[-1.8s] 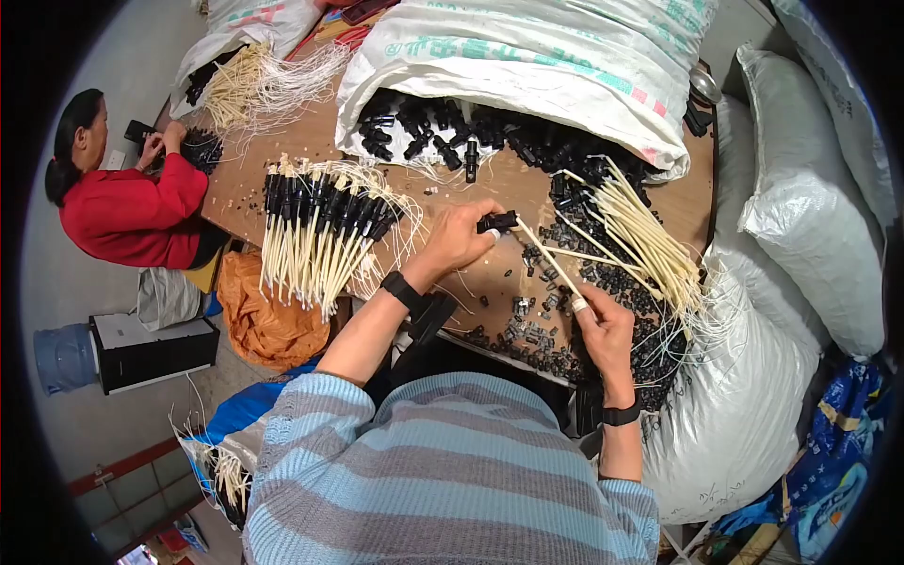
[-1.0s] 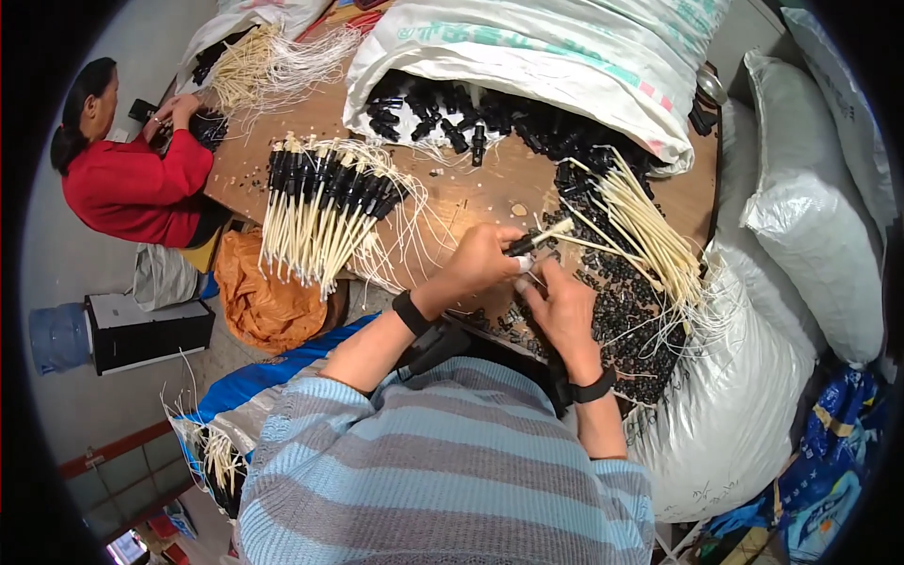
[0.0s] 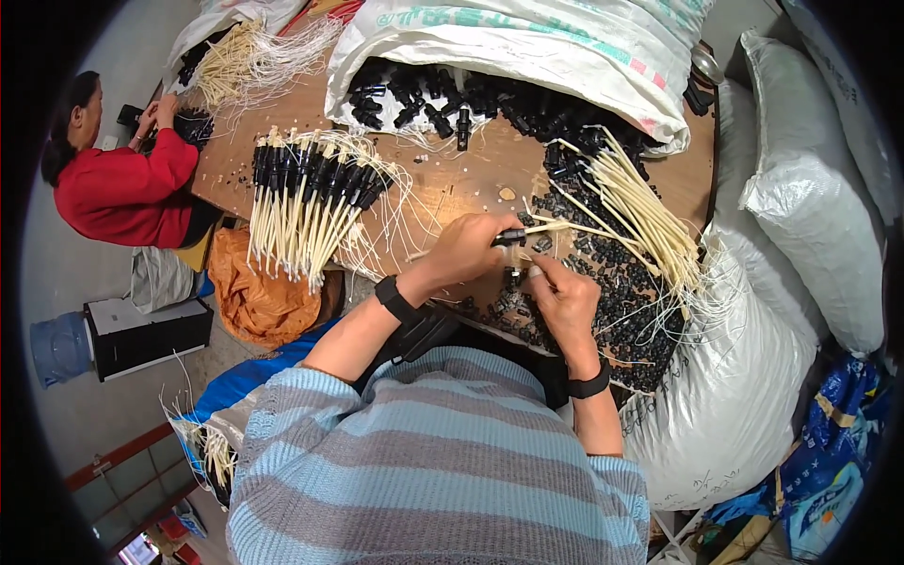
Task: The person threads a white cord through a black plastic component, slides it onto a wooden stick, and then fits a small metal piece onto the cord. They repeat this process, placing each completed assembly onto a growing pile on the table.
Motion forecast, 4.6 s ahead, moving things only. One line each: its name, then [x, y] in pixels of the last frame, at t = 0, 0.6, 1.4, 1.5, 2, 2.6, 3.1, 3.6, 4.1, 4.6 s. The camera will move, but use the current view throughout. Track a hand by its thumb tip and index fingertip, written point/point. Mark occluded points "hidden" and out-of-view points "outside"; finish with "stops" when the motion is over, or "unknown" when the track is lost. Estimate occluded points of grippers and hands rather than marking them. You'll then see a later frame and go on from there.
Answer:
pale stick with white cord: [506, 234] [481, 249] [469, 249] [471, 251] [476, 263] [510, 277] [496, 261] [482, 249] [495, 267] [452, 252]
black plastic tube fitting: [508, 236] [506, 250] [513, 259] [514, 265] [529, 274] [546, 285] [533, 271] [536, 272] [539, 274] hidden
left hand: [495, 250]/[514, 232] [491, 257]/[512, 242] [491, 264]/[519, 248] [495, 267]/[523, 251] [498, 268]/[519, 268] [495, 240]/[523, 233] [476, 223]/[486, 209] [529, 253]/[549, 236] [526, 277]/[549, 262] [514, 267]/[526, 257]
right hand: [538, 268]/[537, 256] [532, 268]/[530, 257] [536, 273]/[534, 262] [530, 273]/[529, 256] [525, 284]/[523, 263] [561, 287]/[560, 276] [546, 267]/[544, 268] [541, 256]/[534, 254] [578, 270]/[573, 260] [529, 270]/[537, 264]

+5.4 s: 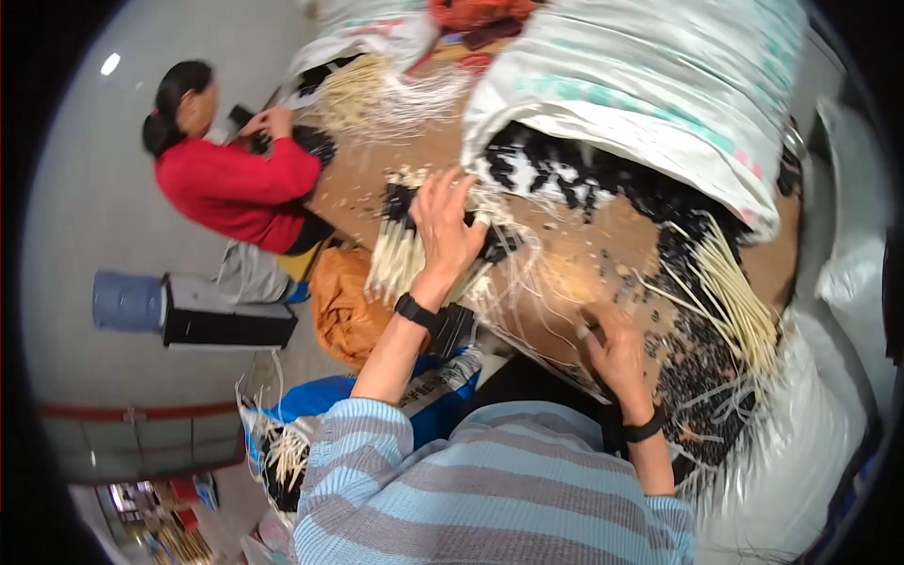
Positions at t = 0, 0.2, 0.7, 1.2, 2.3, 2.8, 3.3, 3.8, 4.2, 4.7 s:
pale stick with white cord: hidden hidden [681, 290] [682, 294] [626, 339] [586, 278] [577, 306] [568, 315] [578, 308] [578, 309]
black plastic tube fitting: hidden hidden hidden [594, 254] [596, 311] [586, 280] [606, 308] [613, 324] stops
black plastic tube fitting: [582, 202] [582, 202] [630, 256] [640, 263] stops
left hand: [475, 219]/[474, 180] [562, 213]/[572, 179] [598, 264]/[618, 253] [589, 260]/[604, 245] [581, 298]/[607, 290] [590, 296]/[589, 293] [595, 313]/[615, 299] [598, 325]/[622, 314] [605, 325]/[623, 313] [606, 324]/[614, 321]
right hand: [584, 330]/[589, 309] [624, 325]/[631, 304] [718, 326]/[727, 309] [702, 337]/[705, 329] [644, 360]/[643, 347] [653, 350]/[661, 346] [639, 335]/[638, 323] [629, 333]/[628, 322] stops

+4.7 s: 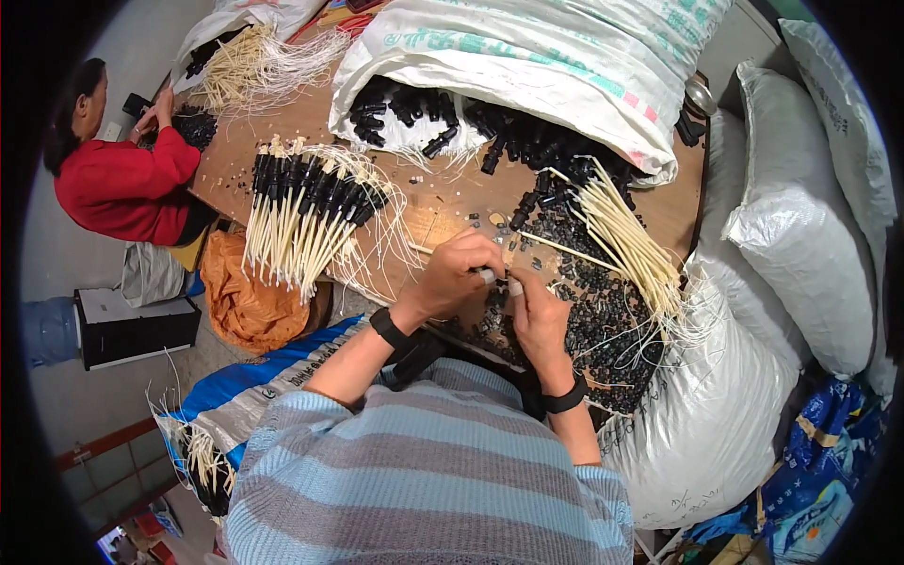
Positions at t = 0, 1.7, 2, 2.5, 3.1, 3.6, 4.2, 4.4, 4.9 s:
pale stick with white cord: [459, 263] [458, 259] [471, 279] [439, 273] hidden hidden hidden hidden hidden
black plastic tube fitting: [492, 274] [490, 266] [514, 284] hidden hidden hidden hidden hidden hidden
pale stick with white cord: [571, 251] [571, 251] [571, 251] [571, 251] [563, 249] [537, 253] [528, 281] [506, 272] [526, 241]
black plastic tube fitting: [524, 210] [524, 210] [524, 210] [524, 210] [524, 210] [489, 207] [511, 271] [501, 269] [503, 258]
left hand: [488, 275]/[496, 272] [495, 271]/[503, 262] [495, 295]/[523, 275] [486, 291]/[497, 281] [477, 229]/[486, 205] [481, 215]/[498, 191] [489, 273]/[514, 265] [500, 282]/[512, 269] [500, 267]/[506, 262]
right hand: [514, 287]/[513, 271] [517, 294]/[520, 277] [550, 292]/[545, 273] [506, 293]/[517, 289] [576, 270]/[580, 264] [582, 291]/[579, 278] [545, 289]/[545, 277] [550, 277]/[548, 268] [503, 304]/[510, 288]

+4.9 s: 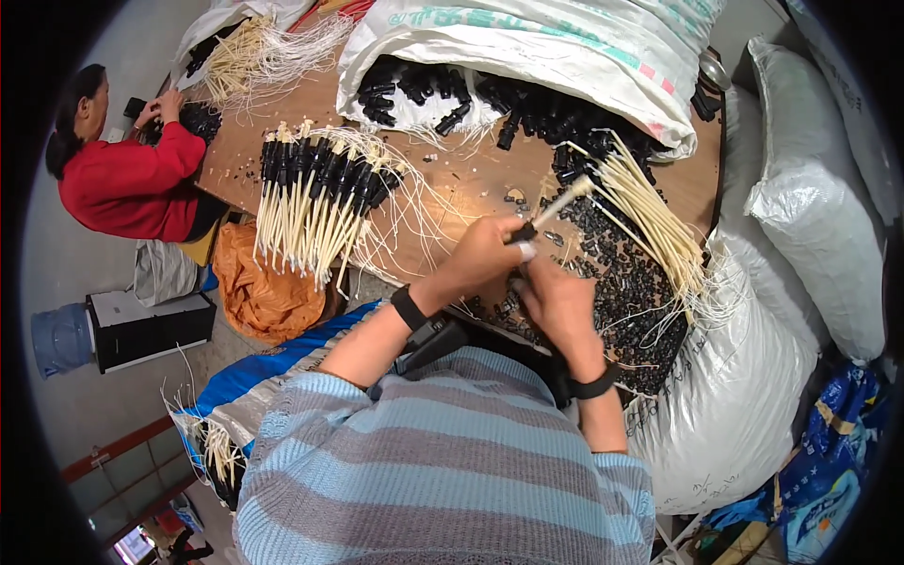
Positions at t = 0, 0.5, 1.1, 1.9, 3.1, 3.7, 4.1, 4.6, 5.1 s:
pale stick with white cord: [544, 216] [534, 225] [504, 253] [453, 258] [487, 246] [489, 258] [466, 249] [447, 245] hidden
black plastic tube fitting: [521, 234] [508, 238] [514, 259] hidden [523, 252] [533, 263] [529, 265] hidden hidden
left hand: [518, 244]/[524, 239] [513, 259]/[522, 246] [496, 262]/[522, 244] [508, 277]/[517, 274] [533, 260]/[537, 251] [532, 258]/[546, 247] [519, 265]/[531, 253] [516, 285]/[524, 272] [371, 180]/[359, 150]
right hand: [523, 282]/[529, 266] [528, 280]/[533, 270] [534, 270]/[533, 258] [526, 279]/[523, 269] [544, 266]/[544, 263] [564, 278]/[558, 264] [548, 291]/[548, 267] [526, 292]/[536, 289] [526, 270]/[532, 255]

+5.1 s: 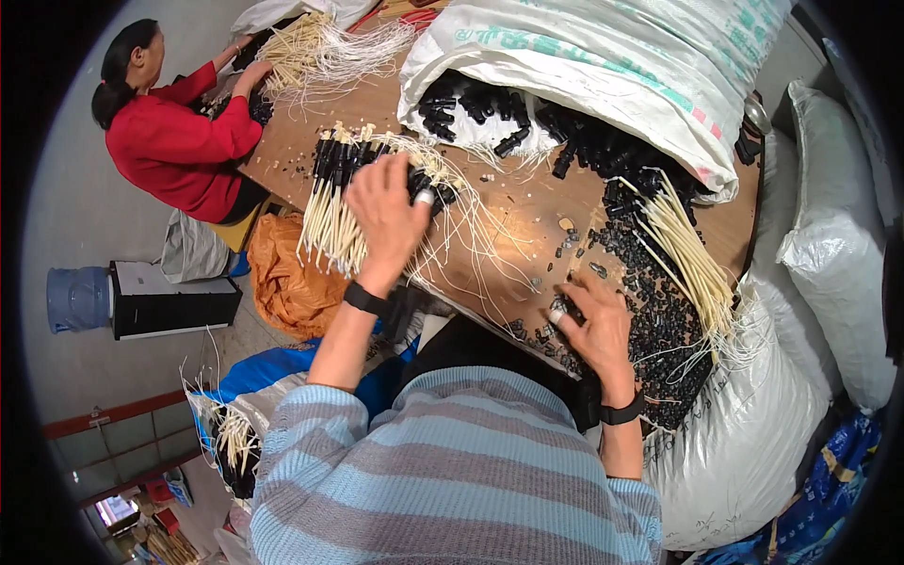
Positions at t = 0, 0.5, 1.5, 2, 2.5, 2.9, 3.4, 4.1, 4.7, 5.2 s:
pale stick with white cord: hidden [671, 266] [591, 269] [572, 260] [576, 298] [577, 293] [566, 268] [517, 277] [508, 302] [501, 320]
black plastic tube fitting: hidden hidden [536, 220] [508, 240] [527, 254] [541, 262] [558, 271] [551, 284] [549, 304] [547, 319]
left hand: [429, 193]/[421, 161] [568, 192]/[569, 185] [530, 233]/[534, 210] [495, 241]/[506, 233] [513, 249]/[541, 240] [557, 297]/[576, 286] [554, 280]/[565, 265] [532, 286]/[560, 274] [547, 300]/[558, 298] [521, 296]/[538, 284]
right hand: [570, 299]/[576, 284] [681, 308]/[692, 297] [630, 319]/[632, 309] [604, 313]/[604, 304] [601, 330]/[601, 318] [589, 284]/[596, 271] [562, 307]/[568, 295] [571, 299]/[570, 287] [565, 308]/[562, 297] [568, 307]/[567, 299]

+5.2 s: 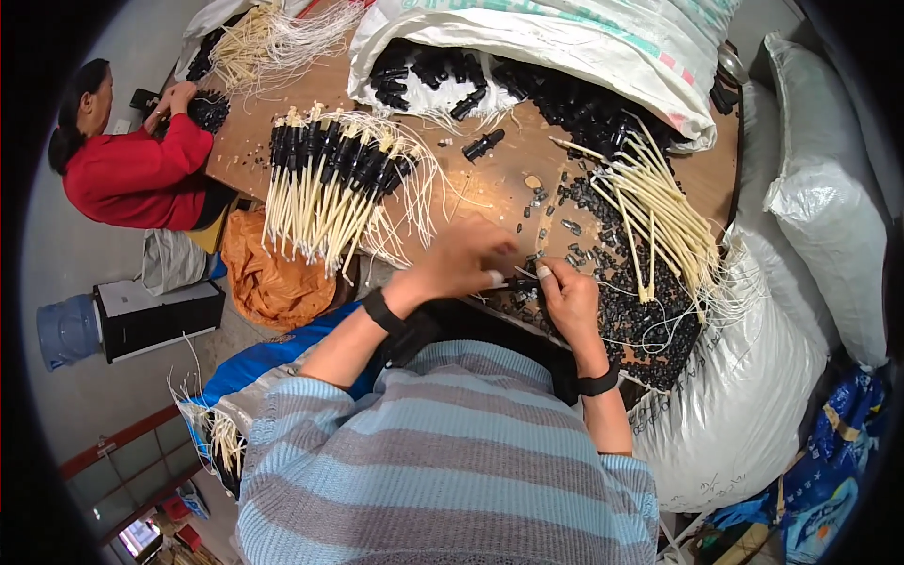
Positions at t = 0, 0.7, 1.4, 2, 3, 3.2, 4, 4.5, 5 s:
pale stick with white cord: [473, 290] [480, 296] [481, 244] [494, 253] hidden hidden hidden hidden hidden
black plastic tube fitting: [521, 284] [518, 289] [535, 251] [541, 257] hidden hidden hidden hidden hidden
black plastic tube fitting: [483, 144] [483, 144] [483, 144] [483, 144] [483, 144] [481, 146] [504, 236] [520, 219] [517, 236]
pale stick with white cord: [633, 247] [633, 247] [633, 247] [633, 247] [619, 216] [620, 224] [539, 260] [525, 214] [481, 234]
left hand: [490, 262]/[506, 248] [500, 267]/[518, 249] [543, 250]/[550, 237] [528, 268]/[553, 249] [455, 170]/[472, 141] [467, 162]/[491, 149] [490, 228]/[521, 225] [527, 232]/[532, 232] [497, 238]/[525, 224]
right hand: [542, 269]/[541, 261] [531, 284]/[527, 277] [546, 256]/[541, 253] [569, 270]/[564, 250] [615, 237]/[631, 234] [622, 257]/[636, 257] [566, 281]/[565, 266] [531, 268]/[535, 250] [550, 255]/[549, 245]

